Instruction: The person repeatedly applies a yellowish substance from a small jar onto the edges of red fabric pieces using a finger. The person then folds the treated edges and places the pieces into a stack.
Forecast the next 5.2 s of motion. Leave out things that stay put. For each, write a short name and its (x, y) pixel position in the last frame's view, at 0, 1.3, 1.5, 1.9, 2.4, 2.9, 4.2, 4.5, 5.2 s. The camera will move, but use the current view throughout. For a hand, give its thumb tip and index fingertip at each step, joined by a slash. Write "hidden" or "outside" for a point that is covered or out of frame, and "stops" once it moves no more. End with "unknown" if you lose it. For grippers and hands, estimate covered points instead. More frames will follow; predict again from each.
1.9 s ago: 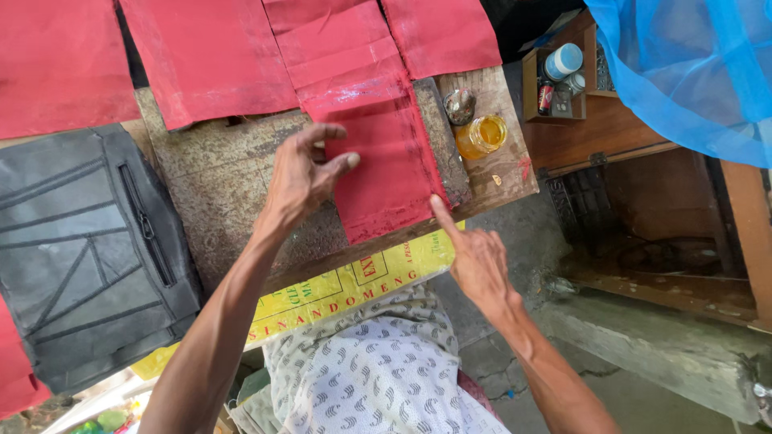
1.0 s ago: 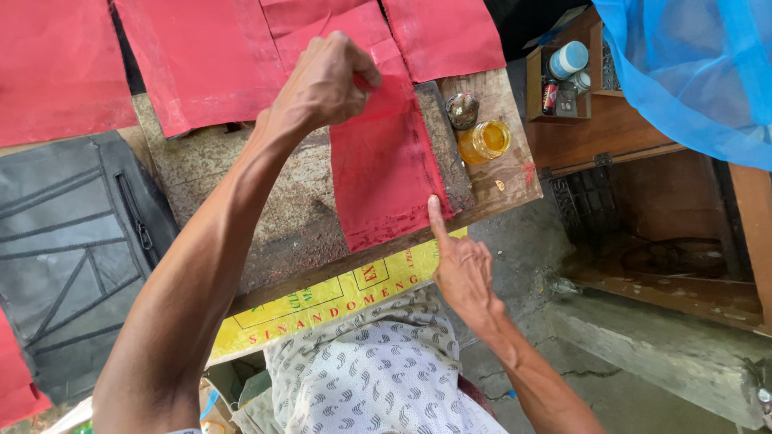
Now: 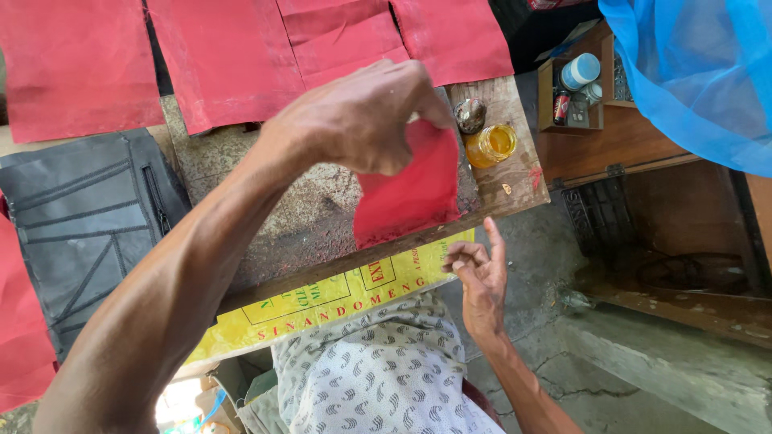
red fabric piece: (408, 175) (363, 168) (383, 175) (391, 181) stops
left hand: (384, 138)/(450, 122) (313, 218)/(301, 172) (330, 222)/(318, 172) (340, 228)/(328, 177) (339, 231)/(328, 180) (338, 231)/(323, 176) stops
right hand: (459, 261)/(487, 218) (449, 185)/(478, 165) (465, 199)/(501, 177) (470, 211)/(511, 190) (531, 183)/(538, 152) (526, 165)/(500, 145) (408, 284)/(406, 225) (410, 269)/(408, 216) (413, 270)/(395, 214)

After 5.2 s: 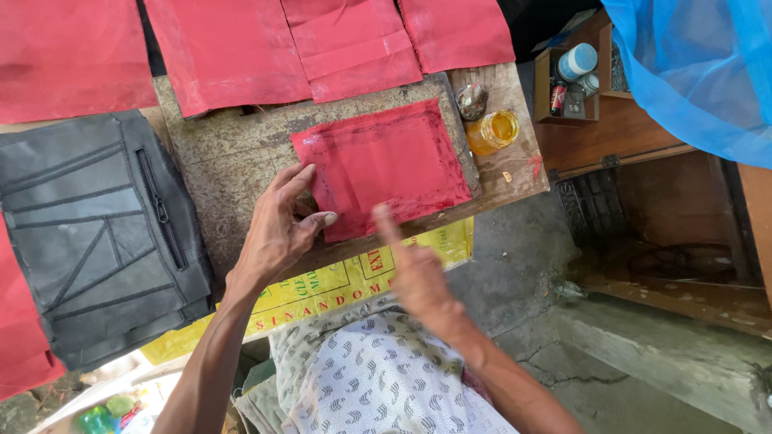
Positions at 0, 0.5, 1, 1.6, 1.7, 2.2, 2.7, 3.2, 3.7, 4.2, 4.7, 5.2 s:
red fabric piece: (382, 169) (381, 175) (379, 171) (373, 180) (377, 183) (378, 195) outside outside outside outside outside outside
left hand: (332, 217)/(310, 167) (323, 201)/(291, 153) (316, 195)/(285, 146) (315, 175)/(263, 119) (318, 173)/(266, 111) (343, 187)/(338, 159) outside outside outside outside outside outside
right hand: (408, 262)/(390, 205) (455, 260)/(444, 199) (458, 251)/(446, 192) (345, 305)/(324, 235) (331, 315)/(318, 246) (435, 270)/(459, 217) (388, 159)/(360, 104) outside outside outside outside outside

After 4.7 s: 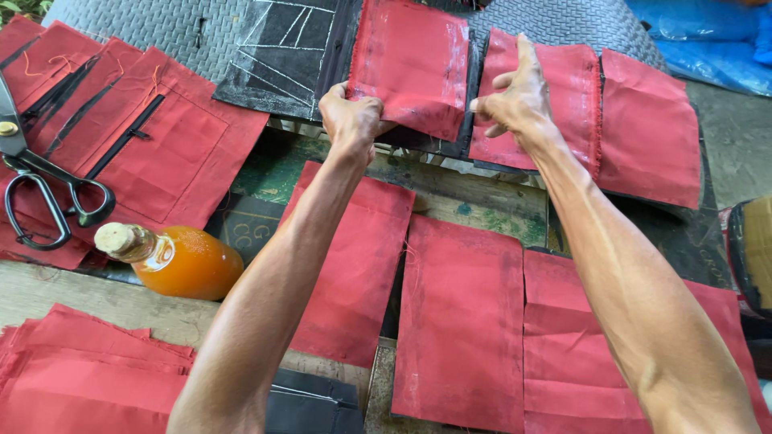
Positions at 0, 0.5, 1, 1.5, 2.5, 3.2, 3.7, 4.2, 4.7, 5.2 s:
red fabric piece: (410, 66) (412, 59) (409, 73) (406, 75) (409, 76) (402, 91) (402, 91) (402, 91) (402, 91) hidden
red fabric piece: (90, 388) (90, 388) (90, 388) (90, 388) (90, 388) (90, 388) (131, 353) (160, 359) (463, 396) (475, 398)
left hand: (379, 104)/(371, 80) (381, 112)/(367, 82) (379, 112)/(359, 73) (381, 104)/(349, 79) (396, 155)/(380, 131) outside outside outside outside outside
right hand: (482, 101)/(529, 30) (540, 68)/outside (575, 34)/outside (435, 97)/(429, 14) (465, 46)/outside (601, 351)/(599, 309) outside outside outside outside

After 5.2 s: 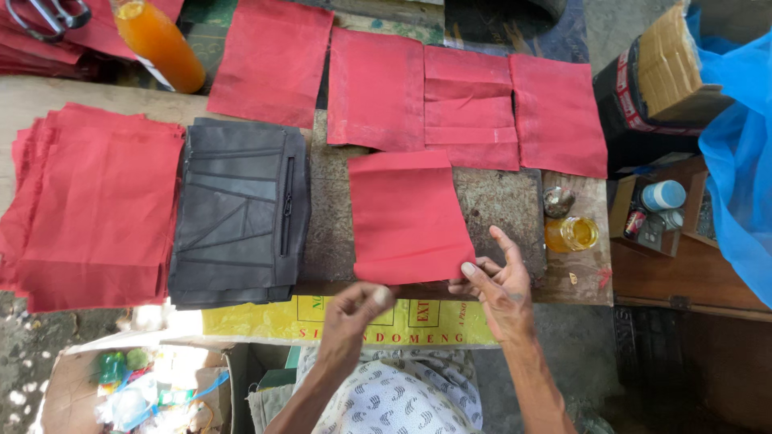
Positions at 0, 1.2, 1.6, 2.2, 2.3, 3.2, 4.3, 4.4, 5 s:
red fabric piece: (410, 217) (464, 215) (464, 215) (461, 217) (460, 218) (460, 218) (466, 219) (469, 218) (463, 222)
left hand: (391, 303)/(395, 299) (460, 247)/(455, 192) (462, 244)/(458, 190) (455, 246)/(452, 188) (455, 248)/(451, 188) (451, 255)/(452, 185) (453, 232)/(461, 187) (455, 231)/(461, 187) (471, 177)/(470, 167)
right hand: (468, 268)/(492, 230) (533, 265)/(583, 243) (542, 270)/(598, 256) (593, 254)/(571, 225) (594, 248)/(572, 224) (529, 330)/(536, 271) (510, 312)/(519, 260) (489, 314)/(489, 256) (520, 315)/(517, 258)

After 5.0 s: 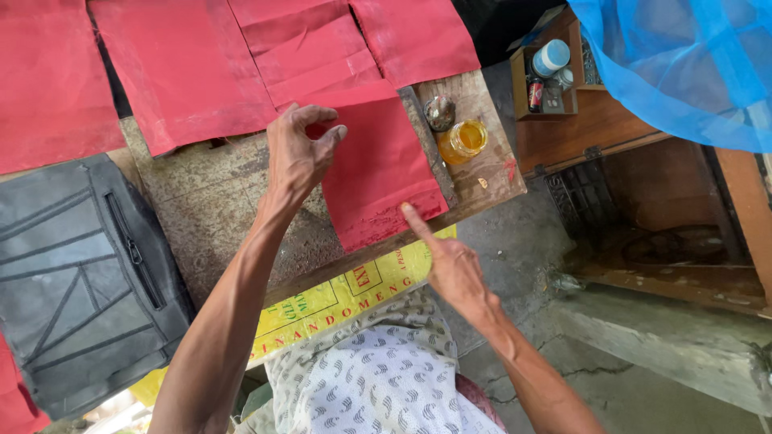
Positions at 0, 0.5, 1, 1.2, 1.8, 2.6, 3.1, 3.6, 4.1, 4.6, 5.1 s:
red fabric piece: (372, 165) (375, 167) (380, 161) (387, 177) (366, 159) (365, 179) (363, 179) (358, 176) stops
left hand: (340, 129)/(335, 116) (325, 111)/(349, 98) (327, 118)/(359, 117) (348, 163)/(405, 137) (330, 204)/(298, 157) (327, 231)/(309, 166) (324, 233)/(303, 171) (321, 230)/(296, 165) (321, 228)/(298, 165) (319, 228)/(296, 162) (318, 230)/(288, 162)
right hand: (443, 254)/(420, 201) (450, 256)/(434, 201) (383, 292)/(354, 250) (431, 260)/(442, 216) (487, 197)/(469, 165) (449, 202)/(491, 169) (503, 169)/(494, 138) (506, 154)/(478, 132) (505, 173)/(484, 151) (446, 264)/(441, 196) (417, 275)/(416, 206)

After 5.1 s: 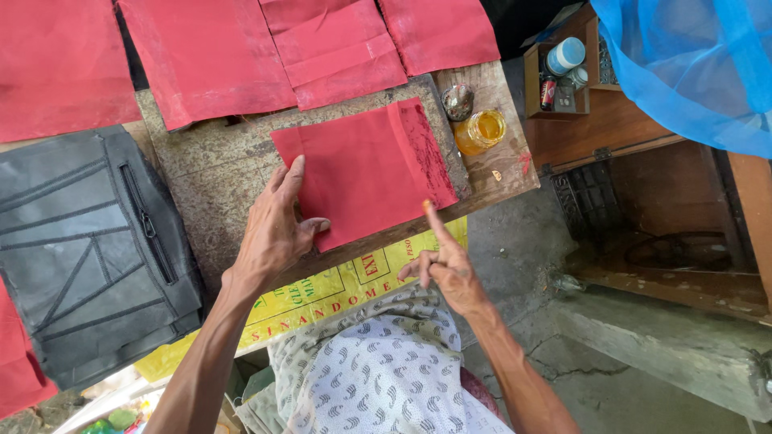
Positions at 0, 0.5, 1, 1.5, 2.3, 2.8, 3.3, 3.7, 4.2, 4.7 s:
red fabric piece: (364, 172) (366, 173) (366, 174) (369, 174) (376, 173) (389, 177) (411, 121) (382, 149) stops
left hand: (326, 225)/(297, 156) (312, 210)/(297, 164) (306, 195)/(293, 155) (333, 157)/(299, 96) (337, 143)/(360, 137) (356, 180)/(406, 123) (397, 170)/(358, 76) (373, 207)/(339, 136) (369, 214)/(337, 140) (368, 216)/(340, 149)
right hand: (422, 273)/(424, 204) (427, 257)/(435, 194) (401, 259)/(388, 202) (458, 253)/(452, 199) (404, 276)/(377, 224) (434, 257)/(450, 208) (513, 183)/(490, 153) (457, 191)/(496, 158) (495, 193)/(529, 178) (506, 165)/(484, 133)

